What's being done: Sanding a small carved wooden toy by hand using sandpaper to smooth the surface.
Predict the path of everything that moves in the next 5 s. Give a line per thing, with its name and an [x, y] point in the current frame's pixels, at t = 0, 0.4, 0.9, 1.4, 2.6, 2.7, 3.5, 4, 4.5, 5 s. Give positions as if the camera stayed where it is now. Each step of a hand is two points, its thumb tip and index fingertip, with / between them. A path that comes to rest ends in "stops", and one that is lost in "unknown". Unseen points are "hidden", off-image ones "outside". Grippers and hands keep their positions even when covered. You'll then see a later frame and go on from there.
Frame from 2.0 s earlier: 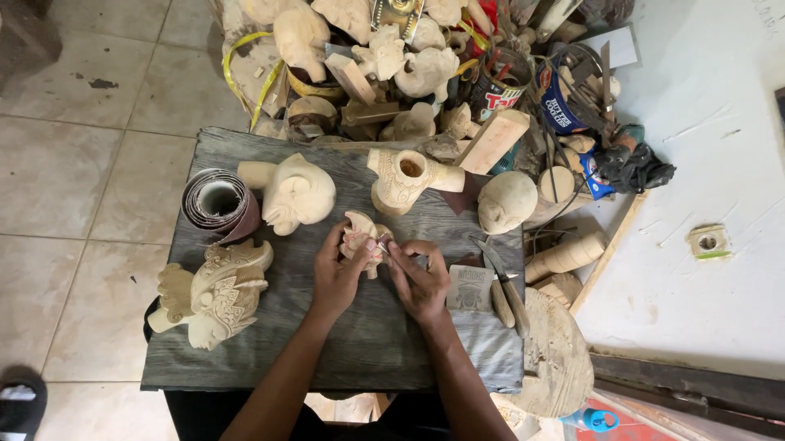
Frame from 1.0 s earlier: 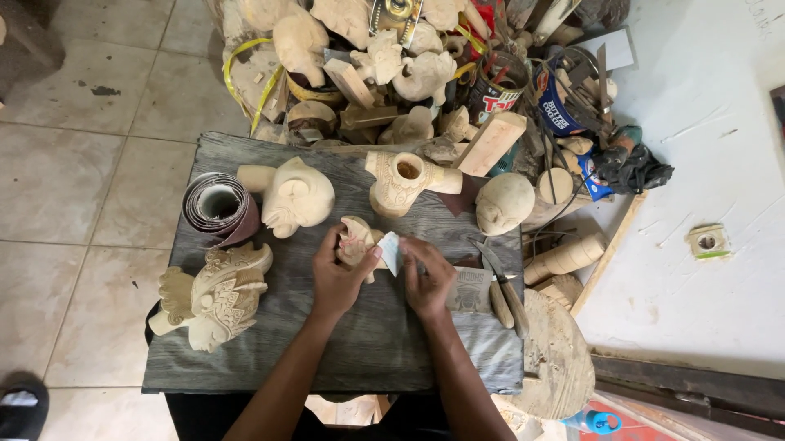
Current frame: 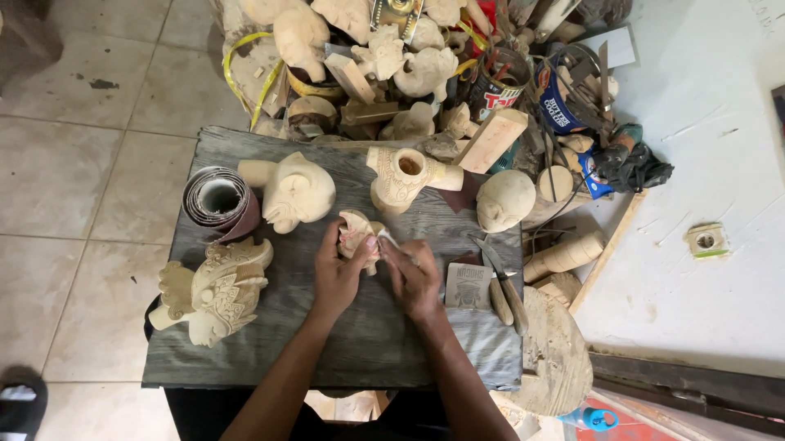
small folded piece of sandpaper: [386, 238] [386, 237] [402, 226] [397, 226] [398, 234] [386, 239] [383, 240] [381, 241] [397, 235] [403, 229]
right hand: [386, 255]/[384, 240] [387, 252]/[384, 237] [401, 240]/[397, 225] [397, 239]/[392, 226] [413, 232]/[398, 234] [402, 238]/[385, 240] [402, 241]/[384, 240] [401, 243]/[384, 246] [419, 234]/[398, 236] [421, 230]/[402, 230]

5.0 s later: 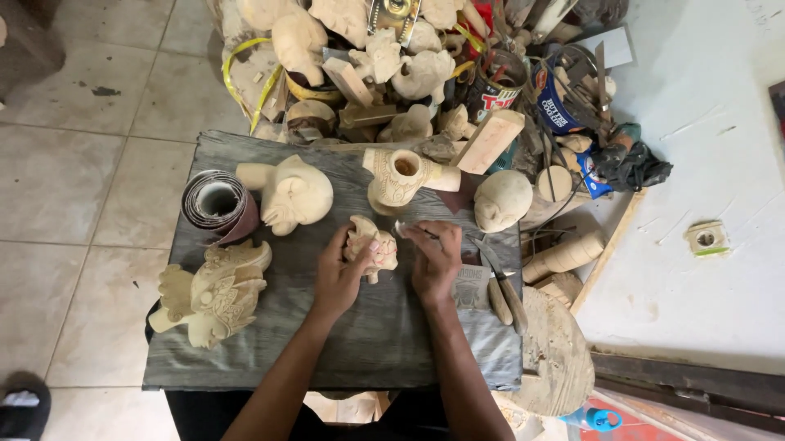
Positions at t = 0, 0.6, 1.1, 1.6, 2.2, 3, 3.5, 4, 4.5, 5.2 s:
small folded piece of sandpaper: [400, 229] [390, 241] [401, 228] [389, 243] [391, 242] [389, 248] [395, 238] [391, 241] [387, 247] [385, 247]
left hand: [374, 246]/[366, 227] [369, 242]/[365, 227] [369, 240]/[364, 226] [369, 239]/[363, 225] [363, 239]/[359, 224] [363, 241]/[357, 225] [358, 240]/[353, 224] [363, 238]/[356, 222] stops
right hand: [418, 231]/[399, 231] [408, 239]/[391, 240] [420, 233]/[405, 231] [409, 239]/[390, 243] [409, 239]/[390, 239] [401, 242]/[385, 246] [415, 234]/[397, 234] [406, 236]/[390, 240] stops

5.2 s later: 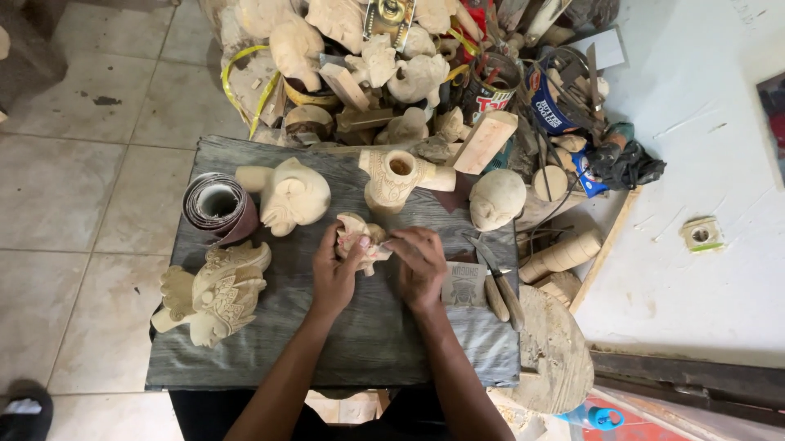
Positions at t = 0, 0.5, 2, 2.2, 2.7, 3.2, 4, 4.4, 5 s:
left hand: [364, 241]/[354, 226] [357, 239]/[348, 222] [361, 242]/[353, 224] [361, 242]/[351, 223] [362, 239]/[346, 222] [364, 242]/[327, 203] [380, 263]/[344, 206] [388, 266]/[352, 207] [388, 267]/[352, 209]

